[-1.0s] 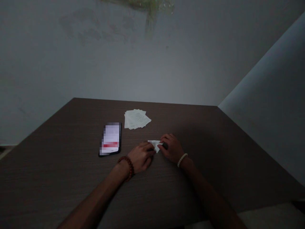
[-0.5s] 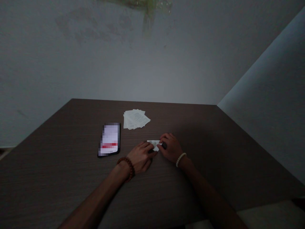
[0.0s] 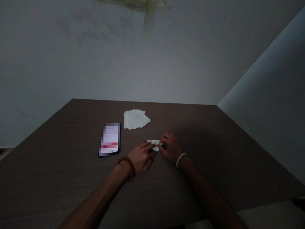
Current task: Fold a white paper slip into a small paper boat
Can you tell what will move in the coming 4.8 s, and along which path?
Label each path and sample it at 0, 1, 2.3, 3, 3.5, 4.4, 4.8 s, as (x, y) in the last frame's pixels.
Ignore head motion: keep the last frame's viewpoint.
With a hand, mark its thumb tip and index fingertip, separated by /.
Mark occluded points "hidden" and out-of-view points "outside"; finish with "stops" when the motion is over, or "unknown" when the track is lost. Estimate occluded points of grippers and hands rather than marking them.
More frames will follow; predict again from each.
right hand: (158, 145)/(160, 144) (159, 144)/(161, 144) (163, 146)/(161, 145) (165, 154)/(158, 152) stops

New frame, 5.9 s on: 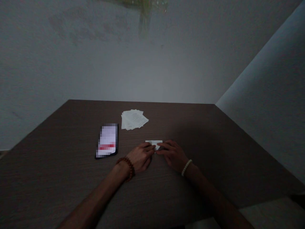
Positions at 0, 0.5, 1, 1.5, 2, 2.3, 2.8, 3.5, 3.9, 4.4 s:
right hand: (165, 154)/(156, 154) (165, 153)/(157, 152) (164, 151)/(158, 149) (166, 147)/(163, 145) (166, 152)/(157, 148) (165, 153)/(156, 153) (164, 154)/(154, 154) (165, 153)/(154, 148) (164, 153)/(154, 144) (165, 155)/(155, 153)

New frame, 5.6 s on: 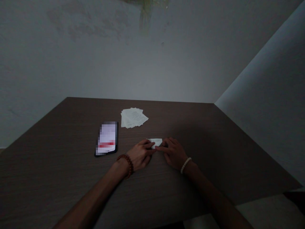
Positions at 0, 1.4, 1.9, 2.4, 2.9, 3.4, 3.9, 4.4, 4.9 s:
left hand: (151, 155)/(158, 153) (150, 146)/(150, 141) (150, 147)/(150, 141) (150, 147)/(150, 141) (147, 145)/(150, 140) (147, 145)/(149, 145) (147, 145)/(149, 148) (144, 150)/(149, 149) (146, 152)/(149, 149)
right hand: (165, 152)/(155, 147) (154, 145)/(156, 140) (153, 145)/(157, 142) (154, 145)/(154, 139) (154, 146)/(154, 141) (152, 145)/(153, 144) (152, 146)/(152, 145) (157, 147)/(152, 148) (158, 148)/(149, 147)

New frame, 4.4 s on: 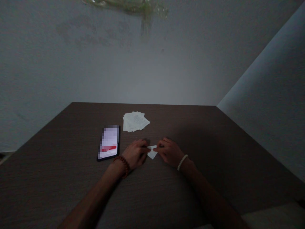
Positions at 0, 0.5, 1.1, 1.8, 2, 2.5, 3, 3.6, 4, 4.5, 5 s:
right hand: (158, 151)/(153, 152) (160, 152)/(151, 151) (162, 152)/(155, 150) (162, 155)/(152, 150) (162, 153)/(155, 150) (162, 155)/(153, 151) (164, 150)/(161, 151) (163, 154)/(155, 151) (163, 157)/(153, 156) (165, 154)/(159, 154) (165, 154)/(160, 154)

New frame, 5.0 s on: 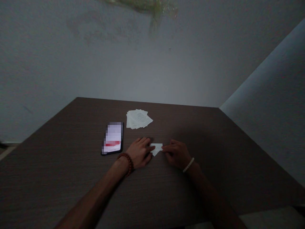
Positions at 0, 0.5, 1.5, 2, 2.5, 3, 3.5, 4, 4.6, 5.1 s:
left hand: (151, 154)/(155, 149) (152, 154)/(156, 147) (152, 154)/(156, 152) (153, 155)/(155, 151) (151, 156)/(154, 150) (148, 155)/(151, 148) (145, 155)/(149, 148) (149, 158)/(155, 150) (146, 155)/(149, 149) (148, 148)/(148, 145)
right hand: (167, 152)/(162, 152) (167, 152)/(162, 152) (163, 152)/(157, 149) (161, 151)/(156, 148) (161, 150)/(156, 148) (160, 151)/(156, 147) (161, 150)/(156, 147) (162, 149)/(155, 145) (162, 148)/(158, 146) (157, 148)/(159, 146)

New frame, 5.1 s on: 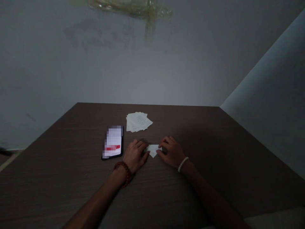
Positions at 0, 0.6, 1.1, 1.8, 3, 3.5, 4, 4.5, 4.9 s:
left hand: (149, 151)/(149, 148) (148, 152)/(150, 150) (148, 151)/(149, 151) (146, 153)/(148, 153) stops
right hand: (158, 150)/(159, 148) (157, 152)/(157, 148) (156, 151)/(157, 150) (158, 152)/(154, 153) (159, 150)/(159, 151) (156, 150)/(159, 151) (155, 151)/(158, 151) (155, 150)/(158, 151) (158, 154)/(153, 155)

